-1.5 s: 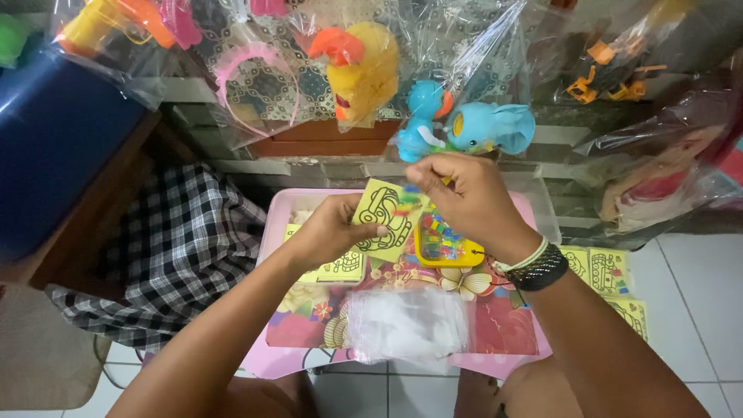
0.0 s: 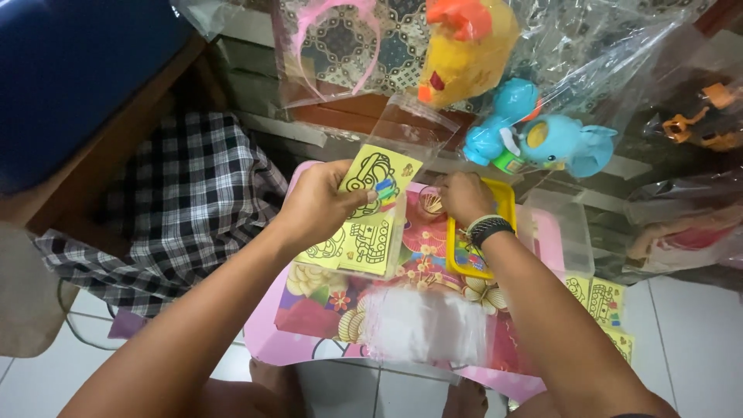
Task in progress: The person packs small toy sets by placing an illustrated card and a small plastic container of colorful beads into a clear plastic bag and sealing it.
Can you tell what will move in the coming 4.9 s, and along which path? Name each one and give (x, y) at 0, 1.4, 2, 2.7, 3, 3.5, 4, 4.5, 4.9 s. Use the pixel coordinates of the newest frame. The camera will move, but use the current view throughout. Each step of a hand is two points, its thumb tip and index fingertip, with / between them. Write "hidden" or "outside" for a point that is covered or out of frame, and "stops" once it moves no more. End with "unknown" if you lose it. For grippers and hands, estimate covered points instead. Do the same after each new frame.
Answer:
clear bag with yellow car card: (381, 180) (404, 178) (420, 185) (426, 202) (440, 212) (444, 214) (433, 205) (428, 215) (441, 215)
strip of colorful bead packets: (384, 192) (407, 189) (422, 194) (428, 209) (436, 223) (447, 227) (441, 218) (435, 225) (442, 223)
thin wooden stick: hidden hidden (530, 171) (510, 177) (476, 199) (482, 211) (479, 214) hidden hidden
left hand: (371, 200)/(370, 193) (397, 198)/(394, 193) (411, 203)/(408, 192) (413, 214)/(413, 205) (414, 229)/(421, 219) (432, 234)/(435, 225) (426, 226)/(423, 216) (421, 231)/(420, 221) (430, 230)/(428, 223)
right hand: (444, 191)/(444, 192) (446, 190)/(443, 189) (570, 171)/(565, 175) (544, 175)/(536, 180) (487, 202)/(483, 203) (488, 192)/(472, 196) (510, 182)/(524, 157) (492, 209)/(486, 207) (495, 197)/(493, 196)

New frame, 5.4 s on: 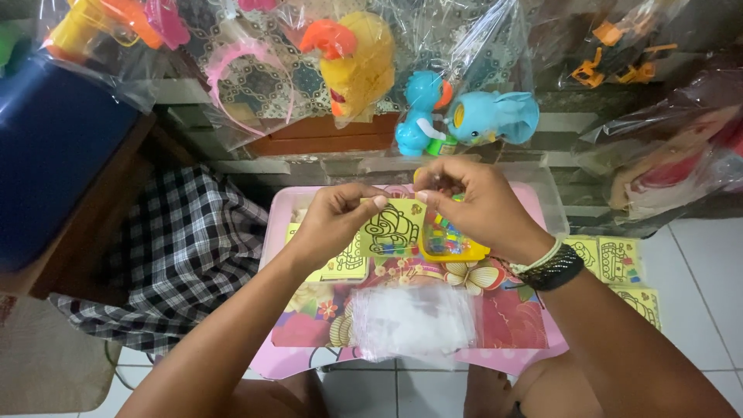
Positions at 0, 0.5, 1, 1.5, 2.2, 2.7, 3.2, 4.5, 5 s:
clear bag with yellow car card: (391, 225) (396, 217) (401, 215) (391, 214) (390, 211) (391, 214) (393, 216) (501, 217) (646, 311)
strip of colorful bead packets: (392, 248) (398, 241) (404, 243) (399, 239) (391, 228) (391, 232) (399, 239) (508, 249) (647, 341)
left hand: (380, 203)/(386, 200) (371, 182)/(383, 189) (381, 202)/(380, 170) (375, 199)/(379, 177) (374, 205)/(378, 184) (372, 202)/(373, 190) (368, 205)/(370, 197) (351, 211)/(351, 206) unknown
right hand: (424, 201)/(417, 188) (420, 181)/(415, 191) (424, 171)/(414, 186) (426, 184)/(436, 145) (419, 199)/(417, 180) (420, 197)/(420, 187) (421, 190)/(421, 189) (535, 212)/(540, 212) (683, 322)/(684, 322)

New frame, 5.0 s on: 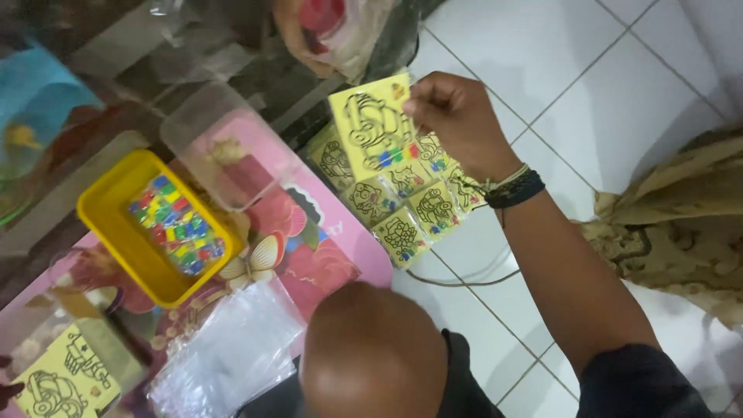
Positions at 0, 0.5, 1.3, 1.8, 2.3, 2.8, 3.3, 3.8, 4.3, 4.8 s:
clear bag with yellow car card: (375, 125) (389, 180) (407, 177) hidden hidden hidden hidden hidden hidden hidden
strip of colorful bead packets: (396, 156) (402, 194) hidden hidden hidden hidden hidden hidden hidden hidden
clear plastic bag: hidden hidden hidden hidden (215, 333) (184, 351) (181, 347) (114, 368) (10, 393) outside
right hand: (406, 108)/(408, 107) (401, 164)/(396, 163) (397, 190)/(397, 191) (142, 153)/(133, 141) (221, 337)/(174, 310) (155, 315)/(151, 325) (161, 322)/(154, 336) (98, 345)/(91, 347) outside outside

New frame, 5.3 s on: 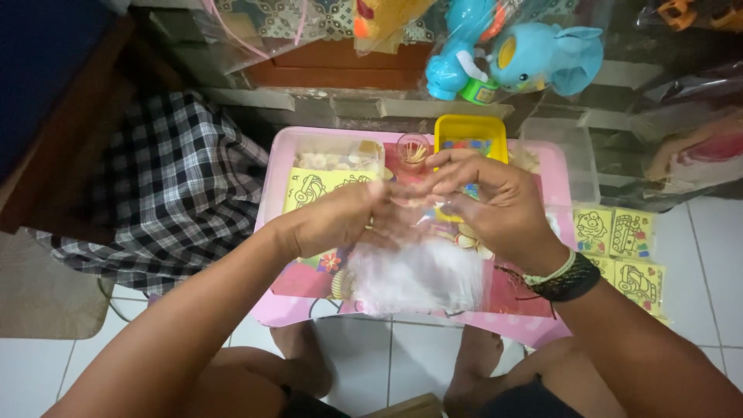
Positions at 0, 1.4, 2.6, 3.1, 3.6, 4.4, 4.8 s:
clear plastic bag: (409, 209) (399, 191) (315, 141) (305, 128) (287, 114) (343, 170) (387, 176)
yellow tank card: (350, 203) (350, 203) (350, 203) (350, 203) (356, 203) (431, 97) (425, 125)
left hand: (385, 176)/(415, 203) (383, 204)/(395, 194) (290, 159)/(299, 146) (284, 152)/(286, 139) (286, 147)/(283, 130) (333, 169)/(331, 155) (374, 180)/(373, 176)
right hand: (433, 204)/(438, 198) (405, 176)/(401, 171) (393, 243)/(384, 225) (370, 217)/(368, 170) (364, 185)/(351, 172) (477, 108)/(489, 85) (473, 125)/(489, 117)

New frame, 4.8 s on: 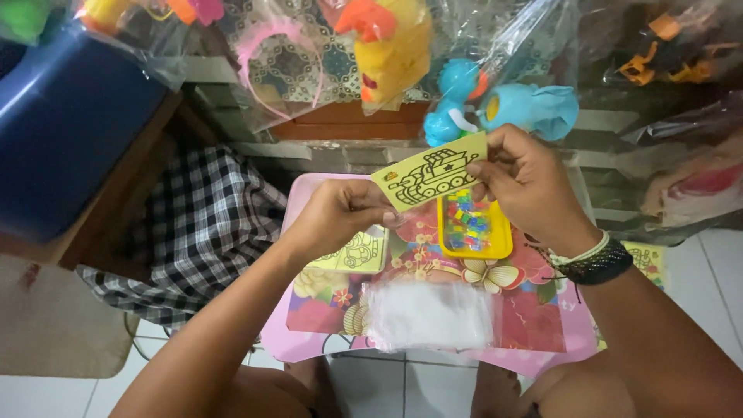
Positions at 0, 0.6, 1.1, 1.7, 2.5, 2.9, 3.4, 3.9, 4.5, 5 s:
clear plastic bag: (401, 215) (400, 217) (403, 220) (404, 216) (403, 230) (370, 208) (364, 211) (362, 207) (394, 222) (399, 222)
yellow tank card: (432, 172) (434, 172) (432, 186) (416, 202) (403, 232) (368, 213) (361, 214) (358, 212) (392, 225) (396, 226)
strip of colorful bead packets: hidden hidden hidden hidden hidden hidden hidden (467, 202) (432, 217) (446, 183)
left hand: (390, 219)/(389, 215) (398, 220)/(399, 217) (397, 217)/(404, 210) (402, 233)/(406, 215) (393, 237)/(398, 227) (358, 222)/(359, 213) (348, 222)/(351, 215) (347, 220)/(349, 211) (375, 230)/(374, 226) (378, 231)/(378, 226)
right hand: (473, 172)/(486, 165) (475, 167)/(462, 160) (469, 175)/(454, 168) (447, 196)/(449, 181) (432, 209)/(436, 204) (462, 197)/(457, 191) (465, 223)/(462, 224) (467, 210)/(461, 201) (429, 222)/(429, 225) (450, 169)/(445, 169)

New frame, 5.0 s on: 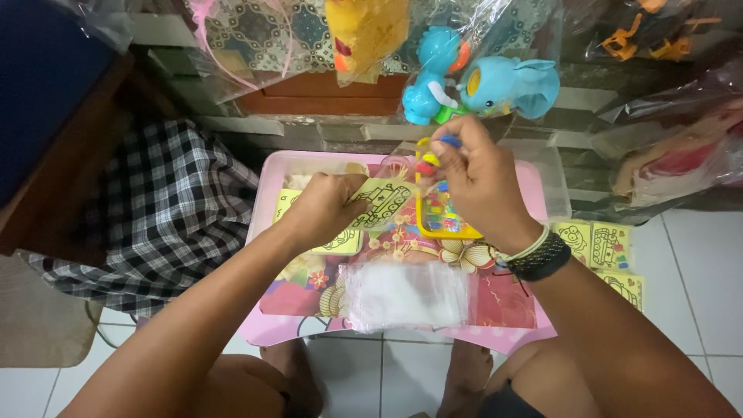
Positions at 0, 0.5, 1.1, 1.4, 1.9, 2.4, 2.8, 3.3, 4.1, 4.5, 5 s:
clear plastic bag: (383, 199) (384, 200) (383, 203) (382, 198) (333, 166) (309, 171) (316, 168) (316, 165) (368, 185) (371, 193) (375, 186)
yellow tank card: (381, 203) (383, 204) (382, 205) (380, 200) (331, 170) (306, 175) (314, 174) (314, 170) (366, 187) (369, 196) (373, 189)
strip of colorful bead packets: (434, 157) (413, 177) (409, 177) (392, 210) (341, 180) (317, 188) (324, 186) (326, 182) (373, 198) (382, 205) (386, 200)
thin wooden stick: hidden hidden hidden hidden hidden hidden hidden (401, 168) (410, 153) (391, 183) (385, 190)
left hand: (362, 209)/(361, 204) (366, 210)/(370, 200) (363, 212)/(361, 206) (361, 207)/(361, 200) (324, 184)/(310, 181) (296, 189)/(276, 189) (304, 186)/(289, 185) (303, 182)/(289, 180) (343, 193)/(321, 193) (350, 204)/(342, 198) (361, 202)/(353, 197)
right hand: (439, 142)/(434, 142) (411, 164)/(403, 164) (415, 186)/(410, 179) (425, 155)/(415, 153) (415, 169)/(414, 156) (407, 161)/(412, 161) (399, 161)/(406, 160) (415, 156)/(411, 157) (439, 145)/(433, 137) (412, 165)/(409, 163) (434, 121)/(427, 109)

